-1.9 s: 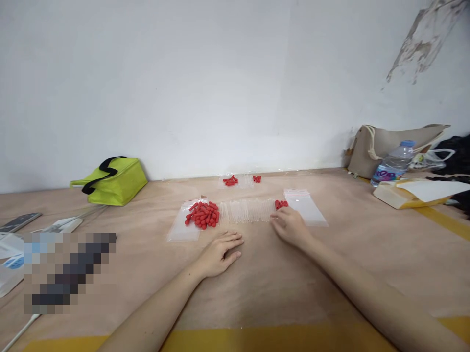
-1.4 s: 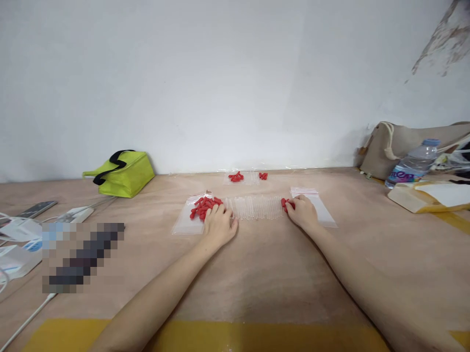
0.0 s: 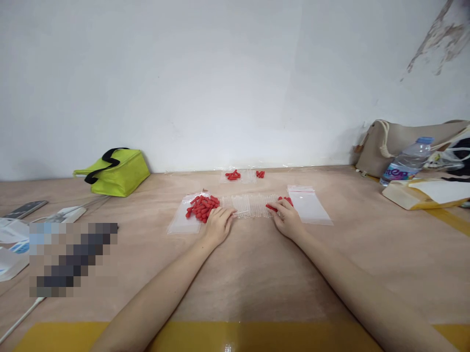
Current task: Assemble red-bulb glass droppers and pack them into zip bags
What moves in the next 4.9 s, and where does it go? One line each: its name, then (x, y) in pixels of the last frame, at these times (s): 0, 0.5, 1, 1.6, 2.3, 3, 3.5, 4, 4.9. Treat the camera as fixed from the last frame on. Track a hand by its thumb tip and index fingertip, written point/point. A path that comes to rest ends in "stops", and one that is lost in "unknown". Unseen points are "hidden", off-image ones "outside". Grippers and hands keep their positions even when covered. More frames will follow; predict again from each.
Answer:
red rubber bulb: (271, 207) (263, 217) (262, 216) (261, 219) (261, 219) (261, 224) (260, 225) (259, 222) (281, 189)
clear glass dropper tube: (241, 212) (243, 217) (246, 215) (248, 217) (249, 218) (250, 225) (250, 224) (249, 223) (280, 207)
left hand: (234, 216)/(236, 214) (234, 217)/(237, 217) (240, 215)/(243, 216) (241, 218)/(244, 219) (242, 220)/(248, 220) (242, 223)/(249, 224) (243, 225)/(249, 225) (244, 223)/(249, 223) (238, 216)/(239, 212)
right hand: (272, 210)/(267, 205) (264, 221)/(259, 217) (262, 219)/(258, 215) (260, 222)/(256, 219) (260, 221)/(255, 219) (260, 228)/(255, 226) (257, 227)/(253, 226) (257, 223)/(251, 221) (276, 193)/(275, 191)

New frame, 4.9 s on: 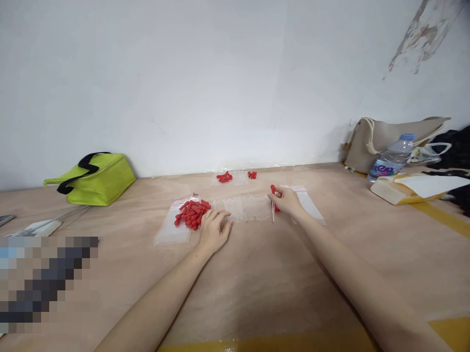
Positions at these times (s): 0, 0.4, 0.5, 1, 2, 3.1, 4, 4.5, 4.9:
red rubber bulb: (273, 190) (261, 194) stops
red rubber bulb: hidden hidden hidden hidden (282, 201) (254, 214) (251, 222) stops
right hand: (269, 194)/(268, 192) (265, 194)/(269, 192) (269, 193)/(272, 193) (279, 198)/(283, 200) (282, 198)/(283, 202) (254, 221)/(257, 221) (251, 225)/(248, 224) stops

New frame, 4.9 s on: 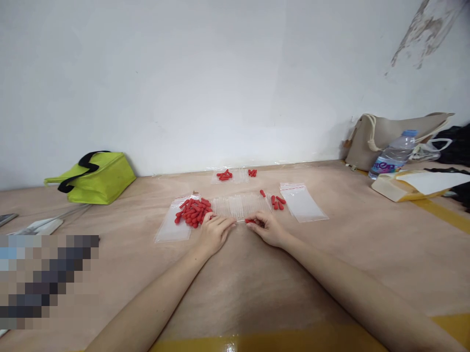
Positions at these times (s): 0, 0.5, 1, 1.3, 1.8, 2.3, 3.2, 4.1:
red rubber bulb: (250, 221) (251, 222) (251, 226) (251, 228) (250, 210) (270, 184) (270, 193) (270, 193)
clear glass dropper tube: (239, 222) (240, 223) (240, 227) (240, 229) (240, 220) (273, 202) stops
red rubber bulb: hidden hidden hidden hidden hidden hidden (286, 195) (258, 211)
left hand: (233, 224)/(237, 221) (234, 226)/(239, 224) (235, 230)/(240, 228) (237, 230)/(241, 229) (240, 228)/(243, 220) (234, 224)/(237, 218) (232, 222)/(230, 222) (235, 204)/(228, 204)
right hand: (248, 224)/(245, 222) (249, 225)/(245, 226) (248, 230)/(244, 230) (247, 232)/(244, 231) (247, 215)/(247, 208) (269, 189)/(268, 184) (278, 200)/(285, 203) (260, 212)/(263, 215)

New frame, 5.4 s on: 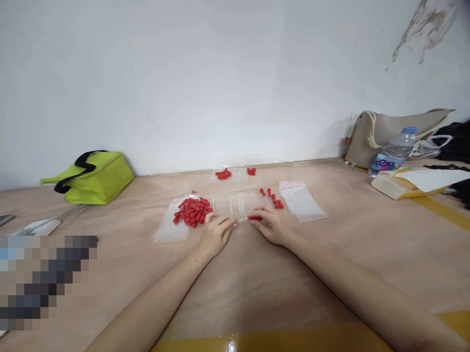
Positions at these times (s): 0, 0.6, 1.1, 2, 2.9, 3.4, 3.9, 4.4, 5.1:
red rubber bulb: (254, 217) (252, 222) (255, 225) (254, 229) (252, 223) (249, 210) (274, 181) (275, 185) (270, 193)
clear glass dropper tube: (240, 220) (241, 223) (241, 226) (242, 229) (242, 226) (238, 221) (277, 199) (274, 201) (272, 205)
left hand: (235, 224)/(238, 222) (233, 227)/(240, 223) (234, 228)/(241, 224) (235, 231)/(241, 229) (238, 231)/(244, 228) (237, 227)/(242, 227) (241, 229)/(244, 228) (241, 231)/(243, 232) (228, 212)/(227, 215)
right hand: (254, 221)/(249, 218) (254, 224)/(248, 225) (253, 228)/(250, 228) (250, 233)/(249, 231) (248, 229)/(246, 228) (247, 221)/(248, 206) (272, 187)/(270, 187) (271, 191)/(274, 188) (276, 197)/(276, 197)

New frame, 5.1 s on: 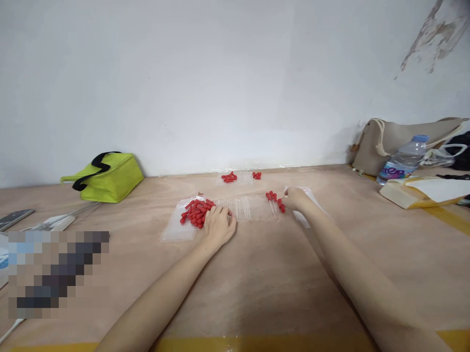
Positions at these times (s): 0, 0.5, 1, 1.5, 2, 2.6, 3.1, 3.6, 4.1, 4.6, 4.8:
red rubber bulb: (286, 194) (255, 227) (261, 221) (258, 224) (257, 225) (258, 232) (257, 234) (260, 214) (280, 190) (280, 194) (280, 194)
clear glass dropper tube: hidden hidden (244, 209) (246, 223) (247, 225) (248, 230) (248, 233) (249, 221) (282, 207) stops
left hand: (233, 214)/(232, 217) (240, 206)/(234, 206) (240, 211)/(239, 211) (239, 227)/(243, 226) (236, 229)/(246, 226) (236, 234)/(247, 231) (240, 234)/(249, 233) (245, 229)/(246, 218) (243, 230)/(245, 224) (244, 230)/(245, 227) (243, 230)/(245, 228)
right hand: (282, 202)/(281, 202) (259, 229)/(255, 230) (261, 224)/(257, 222) (257, 228)/(251, 224) (255, 229)/(250, 227) (254, 236)/(251, 234) (253, 238)/(250, 236) (252, 220)/(253, 209) (276, 194)/(277, 193) (282, 195)/(286, 199) (283, 202)/(288, 206)

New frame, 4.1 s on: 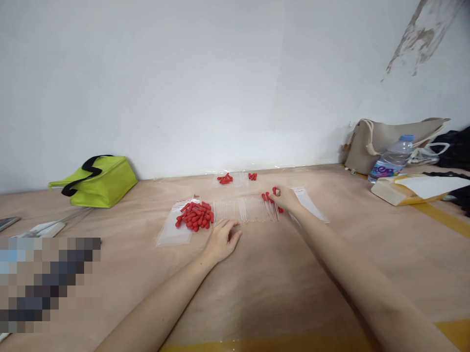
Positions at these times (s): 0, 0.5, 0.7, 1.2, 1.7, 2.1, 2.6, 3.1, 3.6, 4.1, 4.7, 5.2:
red rubber bulb: hidden hidden hidden (281, 196) (258, 231) (257, 228) (257, 225) (255, 228) (256, 232) (256, 235) stops
clear glass dropper tube: hidden hidden hidden hidden hidden hidden (239, 226) (243, 228) (245, 233) stops
left hand: (239, 232)/(241, 226) (240, 233)/(242, 229) (240, 233)/(241, 230) (235, 221)/(232, 223) (245, 206)/(237, 209) (241, 205)/(237, 209) (233, 230)/(236, 228) (236, 232)/(241, 228) (236, 234)/(245, 231) (232, 237)/(244, 234) (236, 238)/(246, 236) (238, 238)/(246, 235)
right hand: (272, 195)/(273, 194) (278, 196)/(282, 200) (279, 203)/(283, 206) (280, 204)/(281, 208) (262, 233)/(253, 231) (260, 232)/(253, 231) (257, 228)/(251, 224) (254, 232)/(249, 229) (255, 235)/(251, 236) (254, 238)/(251, 238) (254, 241)/(251, 240) (252, 239)/(246, 237)

